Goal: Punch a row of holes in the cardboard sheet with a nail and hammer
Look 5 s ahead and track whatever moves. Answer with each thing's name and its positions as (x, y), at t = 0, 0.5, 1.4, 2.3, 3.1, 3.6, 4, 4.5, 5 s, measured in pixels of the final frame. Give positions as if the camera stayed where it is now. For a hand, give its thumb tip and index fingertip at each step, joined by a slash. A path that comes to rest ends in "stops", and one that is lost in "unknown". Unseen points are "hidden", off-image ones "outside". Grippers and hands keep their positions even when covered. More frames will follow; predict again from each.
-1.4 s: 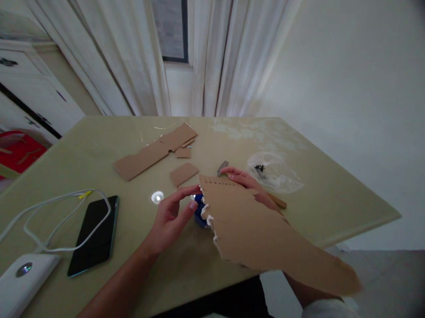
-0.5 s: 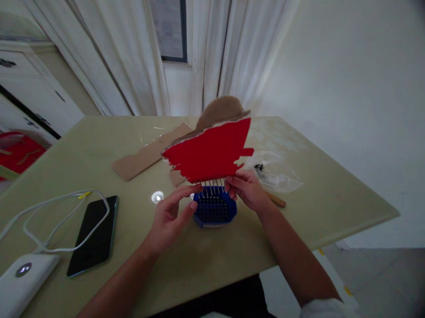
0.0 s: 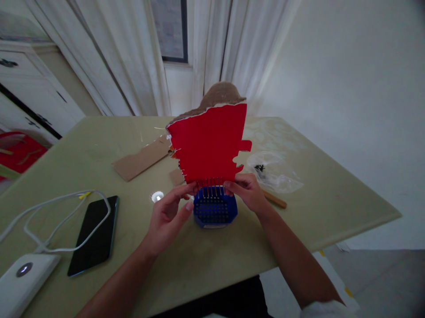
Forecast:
large brown cardboard sheet with red side: (209, 140) (205, 149) (207, 141) (202, 249) (207, 240) (197, 245) stops
left hand: (193, 201)/(194, 185) (188, 199)/(188, 183) (182, 196)/(189, 188) (189, 199)/(186, 194) (191, 200)/(189, 198) (187, 203)/(189, 202) (188, 204)/(189, 200) (186, 201)/(189, 200) (186, 201)/(188, 197)
right hand: (223, 183)/(226, 193) (222, 186)/(220, 191) (220, 182)/(219, 187) (221, 175)/(209, 175) (197, 200)/(201, 195) (192, 204)/(198, 198) stops

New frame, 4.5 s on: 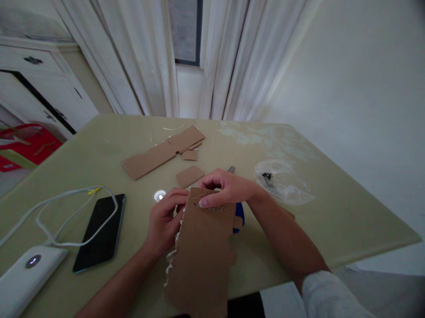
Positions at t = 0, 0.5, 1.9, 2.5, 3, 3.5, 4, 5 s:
large brown cardboard sheet with red side: (202, 252) (201, 253) (216, 253) (211, 256) (210, 259) (210, 260) (214, 259) (210, 258)
left hand: (194, 206)/(196, 205) (193, 207)/(195, 202) (167, 190)/(166, 186) (181, 190)/(185, 184) (198, 227)/(195, 219) (199, 226)/(189, 228) (199, 221)/(199, 217) (196, 218)/(199, 224)
right hand: (198, 210)/(207, 203) (198, 209)/(206, 204) (210, 210)/(222, 203) (208, 212)/(218, 206) (204, 219)/(209, 210) (205, 222)/(205, 211) (207, 221)/(208, 208) (197, 220)/(208, 211)

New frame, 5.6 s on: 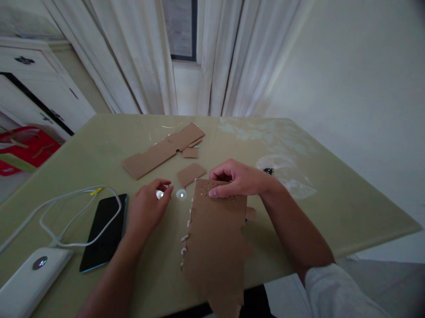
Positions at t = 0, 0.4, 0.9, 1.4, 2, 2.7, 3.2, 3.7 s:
large brown cardboard sheet with red side: (218, 243) (215, 249) (204, 250) (193, 246) (199, 249) (202, 246) (203, 250) (206, 240)
small metal nail: hidden hidden hidden (194, 198) (195, 201) (198, 195) (195, 211) hidden
left hand: (172, 186)/(170, 183) (171, 188)/(171, 184) (196, 208)/(194, 216) unknown
right hand: (208, 198)/(220, 194) (209, 199)/(217, 195) (201, 201)/(206, 197) (200, 202)/(202, 194) (199, 206)/(205, 199) (200, 201)/(211, 195) (199, 212)/(211, 204) (203, 199)/(219, 192)

